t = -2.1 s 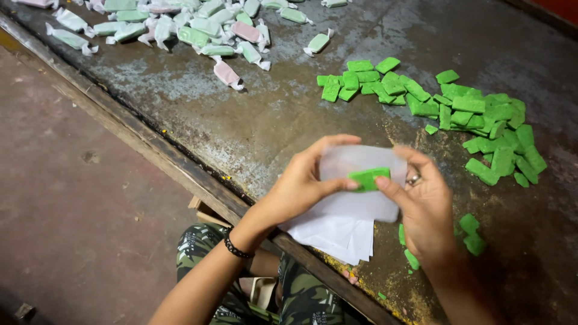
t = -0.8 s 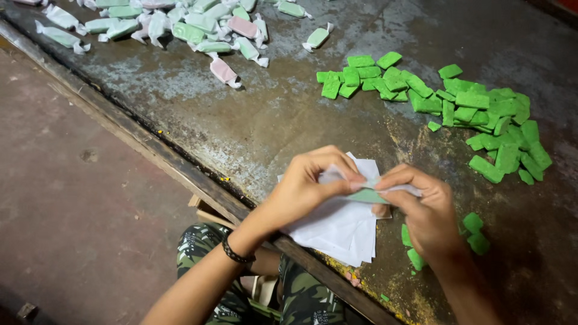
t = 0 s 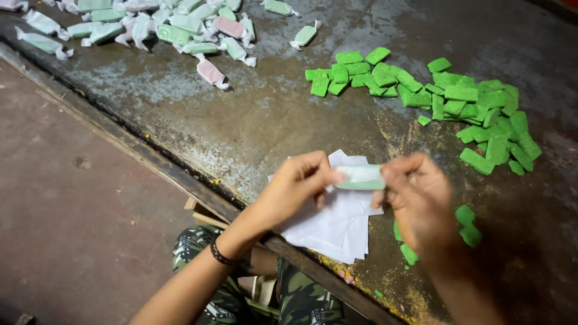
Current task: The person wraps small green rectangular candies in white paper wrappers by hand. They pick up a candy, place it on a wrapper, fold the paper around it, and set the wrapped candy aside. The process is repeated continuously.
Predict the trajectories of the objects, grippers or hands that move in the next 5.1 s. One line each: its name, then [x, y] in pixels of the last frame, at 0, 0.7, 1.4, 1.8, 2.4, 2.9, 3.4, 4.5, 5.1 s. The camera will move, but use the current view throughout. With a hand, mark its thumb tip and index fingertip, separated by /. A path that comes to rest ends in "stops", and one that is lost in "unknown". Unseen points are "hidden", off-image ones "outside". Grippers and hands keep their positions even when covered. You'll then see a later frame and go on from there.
green rectangular candy: [359, 178] [180, 43] stops
white paper wrapper: [359, 177] [180, 43] stops
green rectangular candy: [477, 162] [461, 159] [452, 151] [358, 183] [352, 181] [351, 179] [350, 179] [346, 195] [360, 182]
white paper wrapper: hidden [347, 191] [336, 194] [335, 187] [347, 175] [351, 175] [350, 175] [349, 191] [360, 182]
left hand: [346, 181]/[333, 191] [325, 173]/[325, 165] [307, 169]/[296, 168] [316, 159]/[316, 160] [333, 185]/[334, 136] [330, 179]/[327, 132] [327, 175]/[324, 130] [346, 196]/[345, 184] [343, 189]/[345, 187]
right hand: [386, 168]/[391, 170] [470, 167]/[469, 156] [467, 157]/[460, 152] [374, 191]/[366, 180] [362, 184]/[386, 146] [373, 178]/[378, 153] [364, 181]/[362, 174] [359, 191]/[360, 180] [382, 170]/[383, 177]

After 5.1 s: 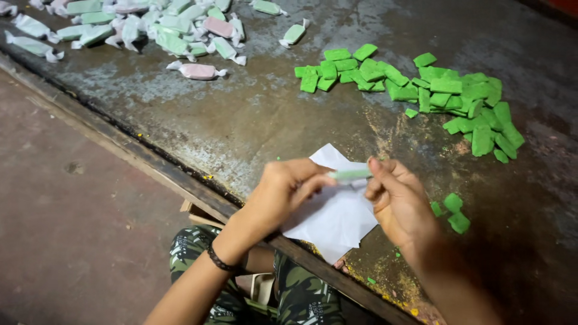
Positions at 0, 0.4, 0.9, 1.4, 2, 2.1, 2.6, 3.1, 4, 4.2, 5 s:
green rectangular candy: [350, 174] [349, 171] [307, 125] stops
white paper wrapper: [350, 174] [349, 171] [307, 125] stops
green rectangular candy: [482, 140] [482, 140] [479, 143] [469, 141] [368, 173] [369, 172] [359, 181] [356, 177] [336, 188] [337, 183] [346, 183]
white paper wrapper: hidden hidden [339, 184] [333, 163] [334, 187] [335, 187] [337, 188] [327, 169] [340, 182] [345, 179] [349, 182]
left hand: [333, 180]/[335, 178] [330, 186]/[323, 187] [321, 182]/[303, 169] [292, 149]/[302, 131] [307, 174]/[310, 135] [304, 170]/[309, 134] [314, 178]/[318, 165] [304, 153]/[296, 156] [323, 187]/[320, 146] [322, 187]/[318, 147] [307, 164]/[309, 140]
right hand: [372, 162]/[373, 169] [381, 152]/[388, 159] [468, 155]/[484, 147] [468, 149]/[475, 141] [390, 169]/[382, 167] [391, 169]/[384, 165] [377, 186]/[371, 177] [369, 184]/[372, 177] [358, 187]/[353, 165] [358, 185]/[354, 178] [360, 189]/[358, 173]

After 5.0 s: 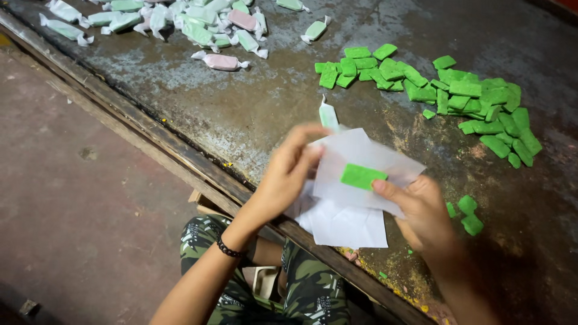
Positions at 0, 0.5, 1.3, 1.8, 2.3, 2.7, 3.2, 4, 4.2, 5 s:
green rectangular candy: [364, 177] [350, 177] [357, 182] [364, 184] [267, 102] [208, 52] stops
white paper wrapper: [366, 176] [360, 175] [357, 182] [364, 184] [267, 102] [208, 52] stops
green rectangular candy: hidden hidden hidden hidden hidden hidden [359, 71] [342, 178] [346, 183] [356, 187]
white paper wrapper: hidden hidden hidden hidden [346, 169] [343, 168] [331, 169] [333, 176] [337, 179] [361, 186]
green rectangular candy: hidden hidden hidden hidden hidden hidden [333, 80] [372, 93] stops
green rectangular candy: hidden hidden hidden hidden hidden [330, 78] [319, 91] stops
left hand: [327, 156]/[330, 132] [346, 182]/[334, 177] [350, 194]/[352, 177] [348, 184]/[340, 192] [324, 157]/[304, 123] [319, 154]/[319, 136] [313, 153]/[310, 127] [333, 179]/[328, 127] [330, 179]/[325, 126] [341, 195]/[346, 162]
right hand: [375, 184]/[373, 169] [368, 194]/[374, 165] [372, 193]/[375, 181] [392, 170]/[398, 175] [386, 109]/[382, 103] [342, 87]/[346, 76] [340, 85]/[347, 72] [346, 178]/[369, 146] [348, 192]/[368, 141] [368, 200]/[366, 182]

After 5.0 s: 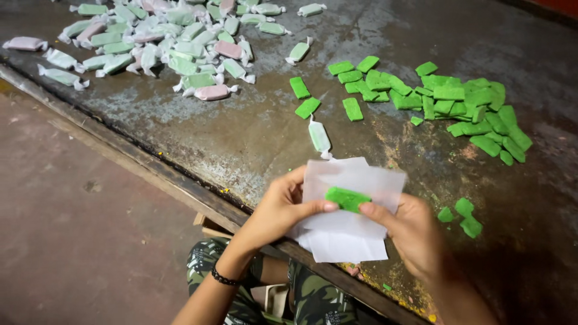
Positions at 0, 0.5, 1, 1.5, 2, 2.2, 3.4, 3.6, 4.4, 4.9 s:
green rectangular candy: [348, 200] [345, 197] [359, 199] [337, 204] [349, 201] [356, 206] [261, 65] stops
white paper wrapper: [352, 199] [350, 197] [360, 203] [342, 200] [350, 200] [356, 205] [261, 65] stops
green rectangular candy: [352, 109] [352, 109] [352, 109] [352, 109] [352, 109] [352, 109] [405, 155] [395, 181] [377, 189] [357, 202]
white paper wrapper: hidden hidden hidden hidden [346, 179] [346, 179] [331, 167] [322, 177] [328, 183] [336, 192]
left hand: [333, 209]/[336, 176] [331, 199]/[333, 171] [329, 204]/[341, 169] [335, 204]/[325, 181] [335, 204]/[339, 192] [338, 214]/[345, 198] [320, 176]/[311, 150] [325, 180]/[322, 169] [314, 176]/[310, 176] [344, 211]/[334, 177]
right hand: [363, 210]/[360, 192] [355, 215]/[357, 194] [368, 207]/[364, 197] [341, 223]/[368, 176] [372, 208]/[373, 198] [377, 200]/[386, 197] [407, 164]/[413, 145] [405, 184]/[408, 169] [388, 196]/[389, 186] [362, 207]/[377, 180]

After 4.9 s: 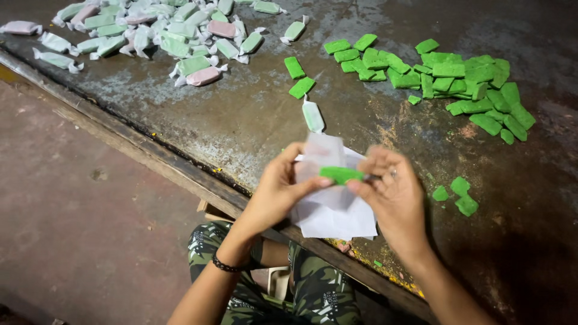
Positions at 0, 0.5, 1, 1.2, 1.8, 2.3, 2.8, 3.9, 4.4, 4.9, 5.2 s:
green rectangular candy: [341, 175] [333, 174] [335, 172] [342, 183] [353, 178] [352, 181] [350, 188] [343, 193] [353, 187] [354, 194] [259, 72]
white paper wrapper: [325, 170] [327, 170] [338, 173] [345, 179] [353, 182] [351, 181] [354, 188] [354, 192] [353, 187] [355, 194] [260, 74]
left hand: [332, 188]/[323, 155] [328, 181]/[317, 149] [330, 180]/[322, 164] [337, 190]/[330, 175] [320, 186]/[312, 129] [294, 167]/[311, 142] [338, 200]/[334, 191] [332, 204]/[341, 194] [329, 198]/[333, 183] [320, 199]/[319, 200] [290, 160]/[284, 135]
right hand: [352, 184]/[368, 158] [356, 188]/[359, 169] [361, 183]/[373, 176] [348, 185]/[350, 177] [367, 179]/[361, 172] [364, 184]/[362, 170] [354, 195]/[347, 188] [355, 197]/[357, 191] [374, 179]/[368, 179] [366, 182]/[370, 179] [367, 161]/[361, 158]

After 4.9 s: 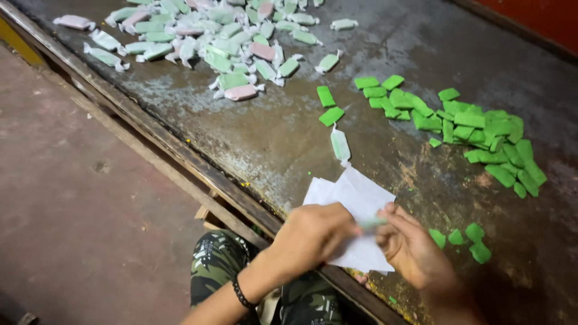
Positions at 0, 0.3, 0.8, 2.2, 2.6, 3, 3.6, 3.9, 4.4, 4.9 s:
green rectangular candy: [370, 223] [295, 95] [281, 80] stops
white paper wrapper: [370, 223] [295, 97] [281, 80] stops
green rectangular candy: [325, 96] [325, 96] [325, 96] [360, 215] [363, 216] [364, 217] [366, 202] [422, 245] hidden hidden
green rectangular candy: [331, 116] [331, 116] [326, 116] [398, 178] [398, 178] [398, 178] [398, 178] [400, 179] [403, 180] [367, 203]
white paper wrapper: [361, 199] [361, 199] [357, 216] [369, 215] [371, 215] [370, 214] [372, 207] [435, 190] [369, 171] [385, 193]
left hand: [351, 226]/[347, 226] [323, 183]/[318, 158] [349, 213]/[326, 190] [353, 214]/[352, 185] [354, 213]/[356, 215] [355, 211]/[355, 218] [369, 207]/[356, 211] [387, 180]/[385, 185] [332, 169]/[338, 176] [354, 200]/[359, 196]
right hand: [387, 213]/[390, 211] [390, 193]/[384, 189] [334, 144]/[332, 134] [378, 225]/[411, 177] [382, 227]/[379, 214] [374, 227]/[370, 207] [393, 199]/[367, 193] [430, 196]/[410, 201] [401, 193]/[404, 179] [380, 213]/[377, 208]

